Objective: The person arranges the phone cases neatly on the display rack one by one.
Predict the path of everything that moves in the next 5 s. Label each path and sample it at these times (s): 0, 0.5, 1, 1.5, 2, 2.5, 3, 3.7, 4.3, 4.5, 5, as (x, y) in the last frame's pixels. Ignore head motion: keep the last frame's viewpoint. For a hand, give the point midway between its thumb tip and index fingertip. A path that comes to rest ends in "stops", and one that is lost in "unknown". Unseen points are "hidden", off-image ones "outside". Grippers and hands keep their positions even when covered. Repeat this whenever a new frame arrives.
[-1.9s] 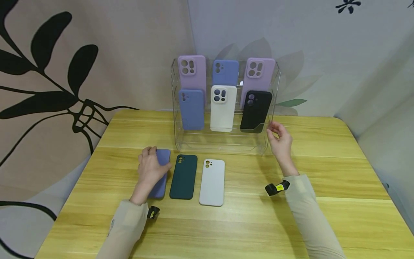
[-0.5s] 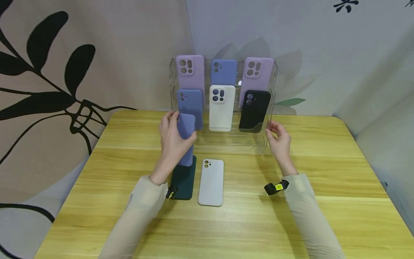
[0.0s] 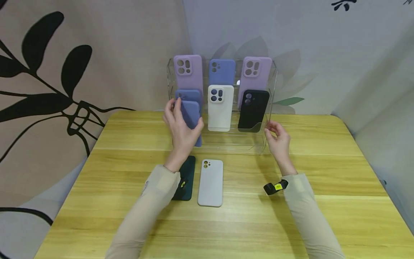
periwinkle blue phone case: (190, 124) (190, 125) (191, 129) (191, 132) stops
left hand: (186, 108) (188, 110) (189, 115) (191, 118) (192, 120) (192, 121) (190, 128) (182, 143) (182, 153) (181, 157) (181, 161)

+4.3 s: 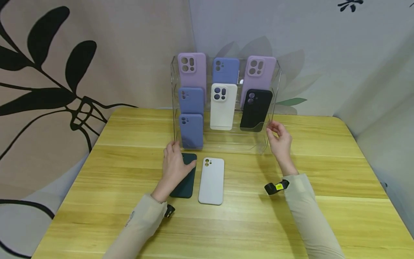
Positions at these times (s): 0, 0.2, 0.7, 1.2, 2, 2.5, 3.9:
dark green phone case: (184, 176) (184, 176) (184, 176) (183, 175) (184, 177) (191, 170) (223, 123)
left hand: (184, 151) (183, 155) (183, 159) (184, 162) (185, 164) (192, 157) (220, 112)

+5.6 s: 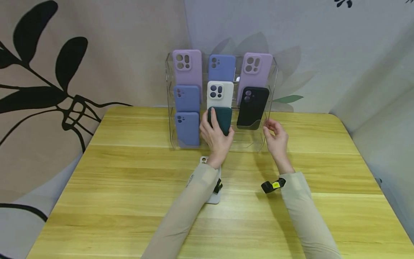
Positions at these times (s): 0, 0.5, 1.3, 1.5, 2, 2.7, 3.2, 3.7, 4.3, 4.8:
plain white phone case: (209, 180) (209, 180) (209, 180) (209, 180) (209, 180) (209, 180) (209, 180) (209, 180) (212, 177) (224, 162)
left hand: (218, 117) (218, 118) (218, 123) (218, 128) (211, 146) (209, 159) (212, 166) (211, 167) (214, 163) (224, 146)

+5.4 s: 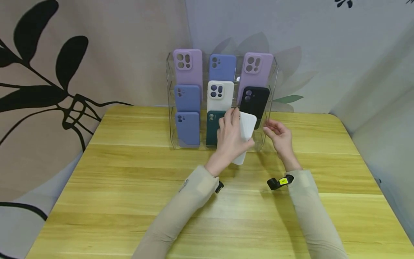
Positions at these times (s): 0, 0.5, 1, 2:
plain white phone case: (241, 138) (248, 122) (249, 124) (246, 131)
left hand: (241, 123) (251, 111) (252, 113) (249, 121)

